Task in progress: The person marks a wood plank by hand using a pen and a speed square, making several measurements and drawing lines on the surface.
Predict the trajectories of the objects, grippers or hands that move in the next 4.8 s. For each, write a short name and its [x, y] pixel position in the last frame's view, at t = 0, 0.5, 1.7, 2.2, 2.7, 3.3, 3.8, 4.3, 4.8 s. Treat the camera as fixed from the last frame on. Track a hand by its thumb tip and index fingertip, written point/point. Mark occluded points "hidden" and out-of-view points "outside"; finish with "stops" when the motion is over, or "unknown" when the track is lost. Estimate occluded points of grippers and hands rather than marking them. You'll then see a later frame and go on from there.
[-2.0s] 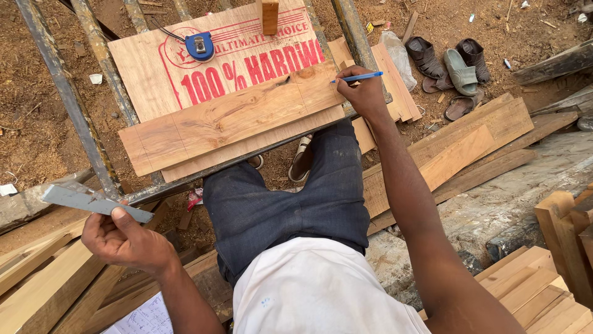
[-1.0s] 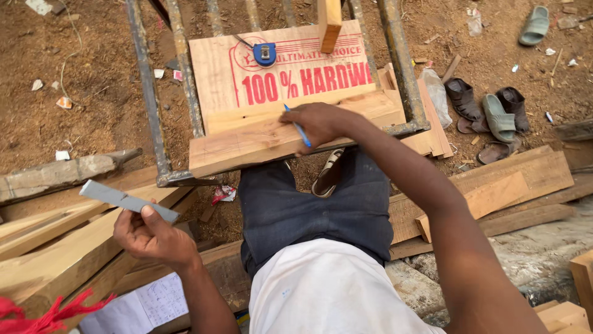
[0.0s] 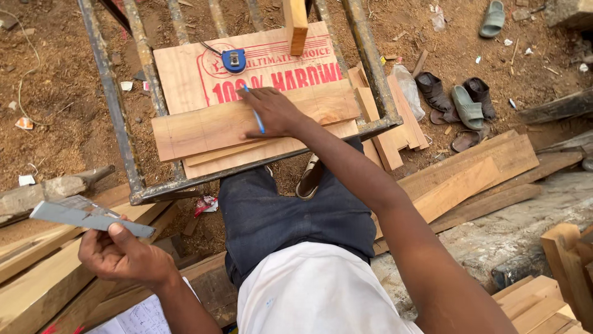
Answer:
blue pen: [255, 111] [311, 134] [420, 151] [405, 133] [357, 121] [351, 134] [323, 145] [324, 146] [321, 135]
grey metal speed square: [88, 214] [138, 194] [218, 126] [226, 125] [142, 137] [247, 129] [232, 125] [232, 111] [253, 107]
reddish-brown plank with pen lines: [257, 120] [297, 134] [381, 121] stops
pale yellow plank with knots: [250, 148] [250, 148] [250, 148] [250, 148] [250, 148] [267, 133] [231, 116] [227, 114] [229, 110]
left hand: [111, 227]/[99, 231] [149, 205]/[132, 198] [230, 150]/[221, 148] [243, 161]/[240, 154] [157, 160]/[150, 154] [238, 145]/[233, 139] [219, 148]/[224, 156] [221, 132]/[215, 139] [263, 135]/[267, 127]
right hand: [243, 138]/[240, 94] [297, 155]/[310, 107] [417, 136]/[418, 139] [399, 121]/[400, 113] [340, 119]/[358, 100] [339, 127]/[352, 116] [309, 142]/[322, 126] [308, 146]/[316, 127] [303, 145]/[317, 112]

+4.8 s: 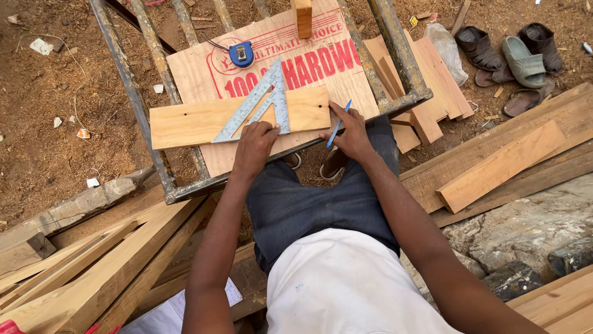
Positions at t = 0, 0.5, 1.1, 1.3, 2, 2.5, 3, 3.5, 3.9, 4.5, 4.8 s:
blue pen: [338, 124] [339, 124] [350, 118] [344, 113] [321, 141] [366, 154] [372, 153] [364, 127] [340, 103] [350, 131] [370, 158]
grey metal speed square: [261, 110] [272, 106] [271, 103] [273, 103] [273, 107] [288, 108] [304, 103] stops
left hand: [276, 136]/[278, 128] [288, 132]/[290, 126] [287, 133]/[290, 125] [287, 135]/[289, 127] [289, 140]/[290, 130] [304, 135]/[306, 125] [316, 131]/[320, 122] [315, 131]/[320, 123] [314, 131]/[318, 124] [315, 130]/[319, 123] [312, 122]/[311, 113]
right hand: [321, 138]/[331, 101] [321, 138]/[331, 102] [338, 118]/[344, 93] [335, 106]/[327, 95] [310, 142]/[309, 138] [357, 149]/[355, 142] [361, 147]/[359, 140] [354, 122]/[353, 114] [331, 102]/[330, 95] [343, 132]/[340, 124] [355, 155]/[354, 140]

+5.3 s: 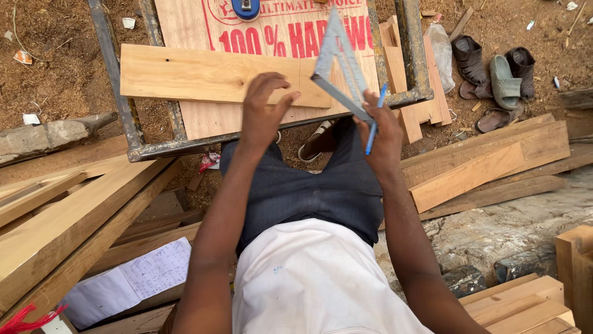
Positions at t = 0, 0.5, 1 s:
blue pen: [375, 120] [402, 105] [333, 114]
grey metal speed square: [338, 70] [382, 53] [278, 79]
pale yellow plank with knots: [226, 76] [240, 90] [276, 85]
left hand: [296, 94]/[284, 79] [282, 89]/[260, 63] [309, 142]/[307, 120]
right hand: [360, 115]/[367, 104] [386, 101]/[394, 91] [323, 115]/[319, 104]

